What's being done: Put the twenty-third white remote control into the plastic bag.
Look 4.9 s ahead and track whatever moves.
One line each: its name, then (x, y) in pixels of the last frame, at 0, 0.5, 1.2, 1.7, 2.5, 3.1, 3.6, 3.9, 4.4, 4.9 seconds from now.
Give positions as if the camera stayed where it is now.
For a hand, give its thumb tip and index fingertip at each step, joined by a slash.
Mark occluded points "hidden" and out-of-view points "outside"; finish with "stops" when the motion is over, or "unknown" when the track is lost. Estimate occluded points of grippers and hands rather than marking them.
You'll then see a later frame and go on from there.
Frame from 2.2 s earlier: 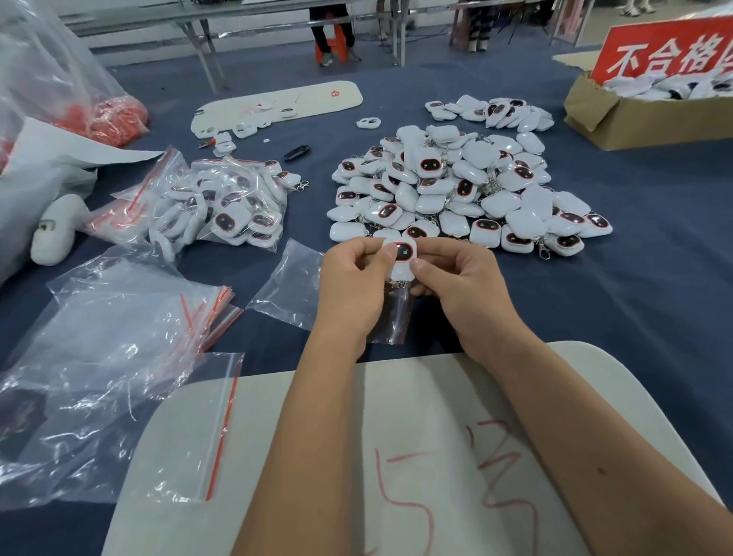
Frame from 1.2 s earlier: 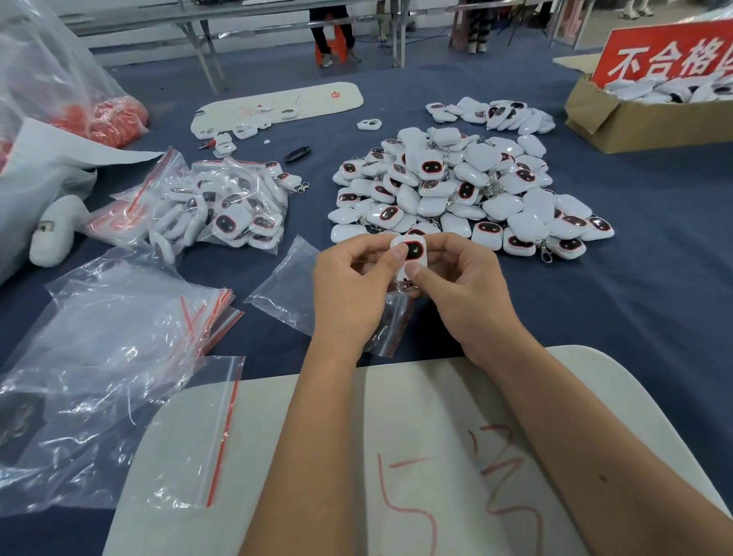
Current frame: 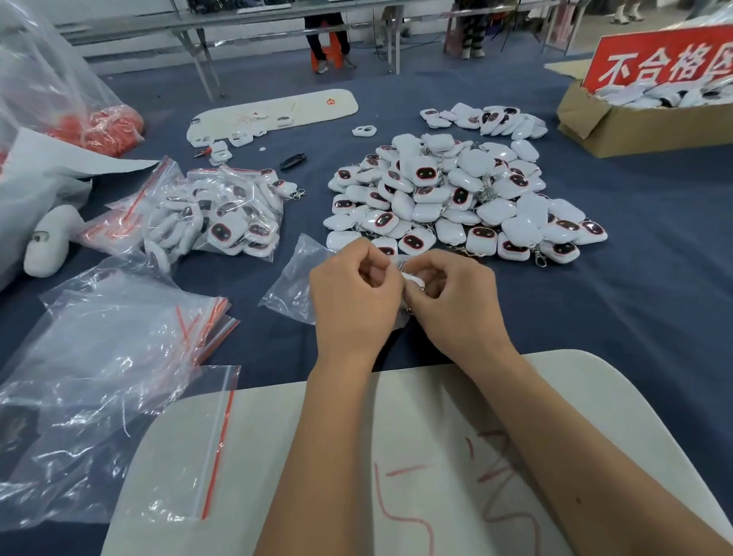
white remote control: (412, 282) (370, 283) (311, 286) (308, 286) (309, 286) (305, 286) (307, 286) (306, 286) (303, 286) (289, 290)
white remote control: (481, 241) (481, 241) (441, 275) (404, 270) (414, 270) (406, 259) (417, 255) (420, 250) (399, 284) (367, 288)
left hand: (386, 269)/(388, 274) (384, 251)/(383, 264) (397, 273)/(399, 277) (393, 255)/(396, 262) (402, 261)/(407, 259) (395, 251)/(394, 248) (405, 267)/(378, 276) (381, 273)/(380, 281) (378, 264)/(383, 270) (363, 242)/(369, 248)
right hand: (407, 281)/(405, 276) (443, 259)/(422, 248) (428, 274)/(434, 242) (406, 277)/(404, 249) (418, 262)/(415, 249) (406, 273)/(403, 256) (415, 266)/(413, 255) (417, 263)/(415, 255) (398, 274)/(404, 274) (405, 292)/(367, 281)

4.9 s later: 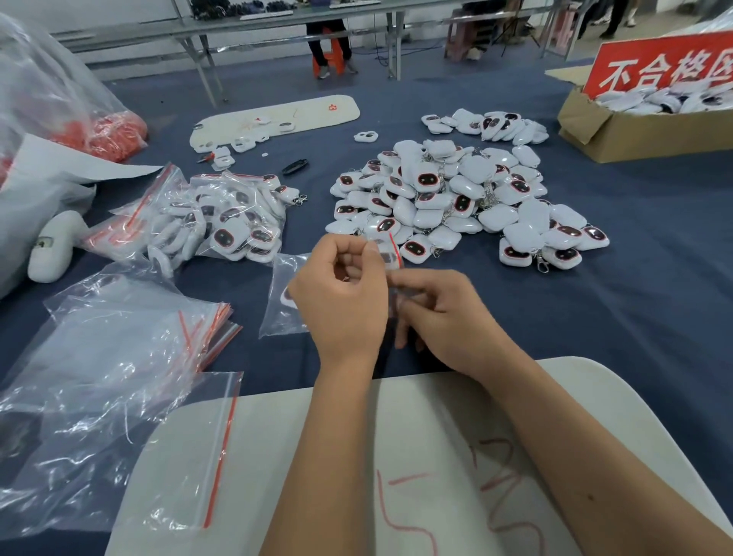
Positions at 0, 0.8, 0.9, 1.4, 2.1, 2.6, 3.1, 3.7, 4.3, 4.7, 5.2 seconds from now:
white remote control: (369, 295) (318, 303) (319, 303) (317, 303) (319, 303) (316, 303) (317, 303) hidden hidden hidden hidden
white remote control: (416, 249) (416, 288) (421, 287) (409, 275) (413, 272) (409, 272) (408, 260) (420, 255) (409, 259) (378, 282) hidden
left hand: (365, 249)/(371, 255) (372, 257)/(380, 284) (380, 261)/(393, 280) (401, 262)/(398, 270) (408, 264)/(404, 268) (406, 264)/(400, 267) (403, 252)/(399, 255) (392, 261)/(366, 261) (372, 264)/(375, 280) (387, 258)/(382, 277) (379, 255)/(374, 272)
right hand: (407, 298)/(369, 287) (401, 294)/(400, 266) (397, 287)/(409, 277) (416, 265)/(397, 262) (423, 264)/(408, 266) (419, 265)/(406, 266) (411, 270)/(405, 258) (423, 264)/(416, 253) (416, 268)/(417, 242) (409, 271)/(406, 267) (398, 289)/(383, 233)

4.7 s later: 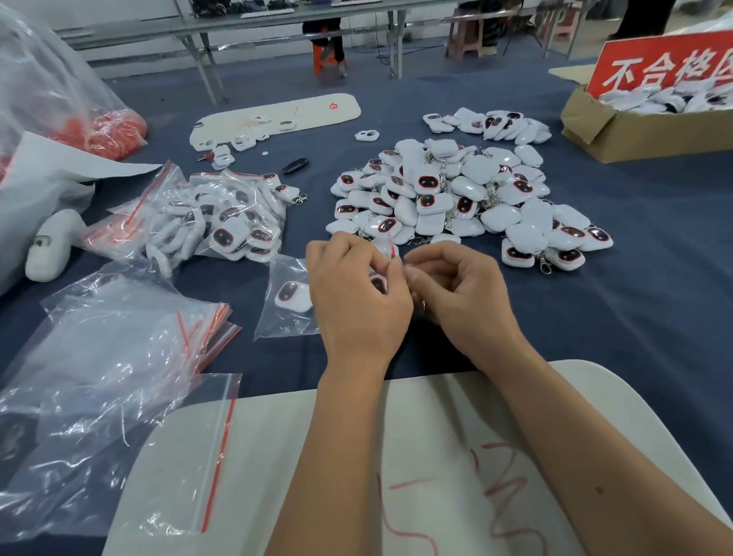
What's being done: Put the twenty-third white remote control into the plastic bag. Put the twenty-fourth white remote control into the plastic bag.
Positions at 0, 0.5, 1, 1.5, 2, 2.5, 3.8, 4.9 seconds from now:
small clear zip bag: (312, 296) (308, 295) (301, 296) (315, 301) (324, 303) (326, 304) stops
white remote control: (379, 283) hidden hidden hidden (317, 324) (320, 324) (314, 328) (314, 328)
white remote control: (444, 241) (444, 241) (444, 241) (437, 262) (430, 280) (435, 267) (401, 269) (332, 207)
left hand: (389, 259)/(383, 278) (380, 255)/(376, 272) (374, 251)/(366, 272) (372, 249)/(368, 272) (393, 271)/(393, 280) (427, 272)/(424, 269) (392, 259)/(375, 246) (316, 247)/(312, 244)
right hand: (410, 272)/(408, 268) (399, 290)/(385, 234) (391, 298)/(364, 298) (427, 277)/(417, 235) (421, 279)/(421, 253) (436, 254)/(438, 249) (415, 270)/(404, 262) (342, 211)/(341, 208)

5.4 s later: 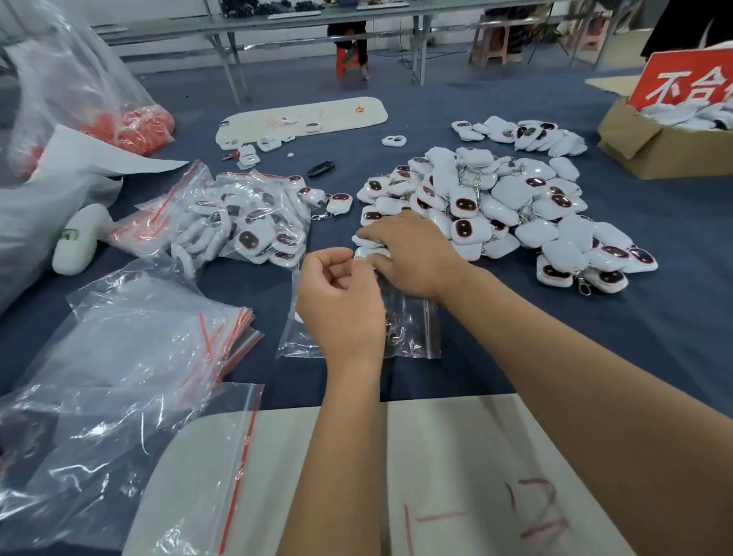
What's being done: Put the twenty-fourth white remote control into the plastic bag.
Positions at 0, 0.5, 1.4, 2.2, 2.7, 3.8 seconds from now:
white remote control: (471, 229) (473, 247) (465, 292) (462, 298) (461, 289) (495, 281)
left hand: (355, 264)/(352, 254) (387, 274)/(386, 263) (438, 275)/(444, 272) (449, 278)/(449, 288) (452, 281)/(455, 282) (495, 288)/(476, 329)
right hand: (370, 253)/(360, 232) (442, 268)/(477, 249) (446, 307)/(460, 272) (468, 288)/(456, 280) (467, 281)/(459, 280) (491, 274)/(489, 276)

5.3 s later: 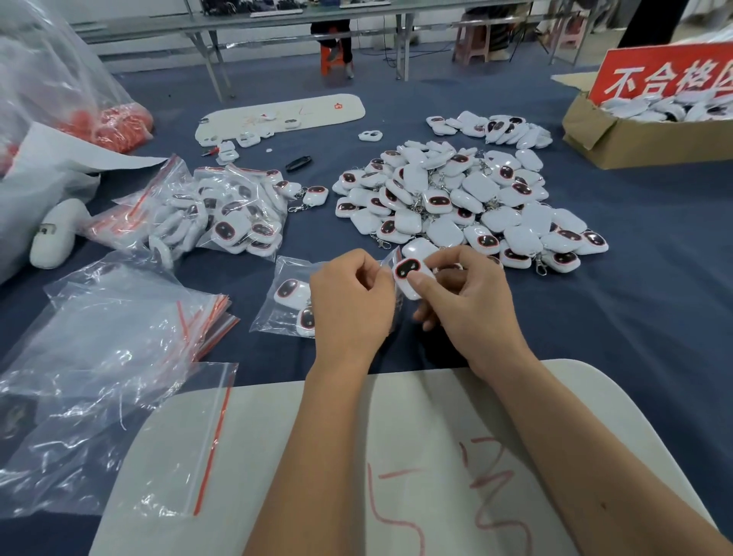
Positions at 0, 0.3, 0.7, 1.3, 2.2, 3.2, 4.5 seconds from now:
small clear zip bag: (316, 299) (324, 299) (318, 297) (336, 297) (319, 301) stops
white remote control: (293, 293) (300, 293) (296, 294) (300, 293) (279, 302) stops
white remote control: (308, 321) (316, 320) (310, 321) (324, 323) (311, 327) stops
white remote control: (411, 276) (411, 271) (381, 284) (337, 303) (316, 299) stops
white remote control: hidden hidden (446, 267) (447, 271) (424, 266) (421, 274) (425, 275)
left hand: (380, 270)/(378, 287) (395, 273)/(390, 290) (383, 255)/(379, 274) (435, 286)/(431, 303) (412, 270)/(417, 268) (407, 260)/(418, 263) (415, 264)/(417, 257)
right hand: (415, 274)/(429, 268) (417, 280)/(413, 257) (404, 304)/(374, 300) (464, 281)/(442, 252) (449, 252)/(448, 271) (434, 263)/(427, 259) (430, 262)/(424, 265)

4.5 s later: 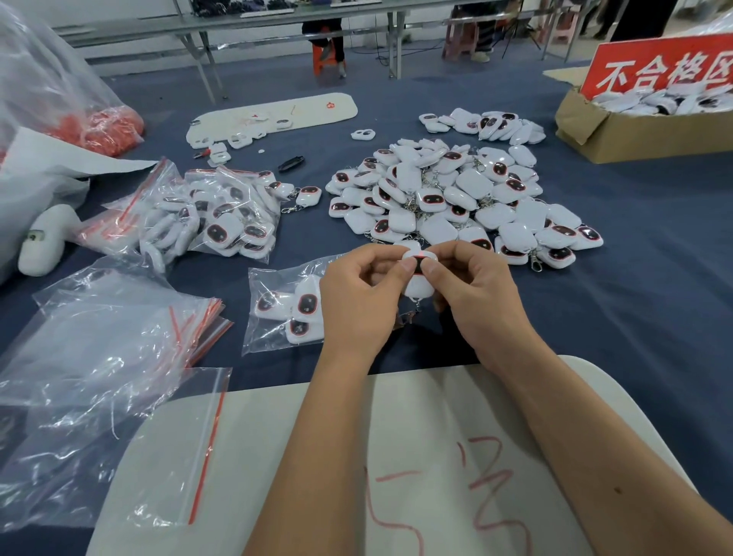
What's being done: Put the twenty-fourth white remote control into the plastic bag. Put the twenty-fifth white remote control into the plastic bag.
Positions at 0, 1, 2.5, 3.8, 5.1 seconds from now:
white remote control: (273, 306) (267, 303) (287, 295) stops
white remote control: (419, 274) (426, 264) (405, 294) (317, 302) (311, 301)
white remote control: (408, 246) (408, 246) (408, 246) (427, 264) (420, 275)
left hand: (409, 263)/(411, 256) (371, 285)/(362, 270) (379, 269)/(392, 272) (399, 259)/(401, 273) (410, 262)/(405, 259)
right hand: (424, 260)/(418, 263) (417, 276)/(426, 265) (415, 281)/(401, 280) (418, 287)/(421, 242) (425, 257)/(419, 260)

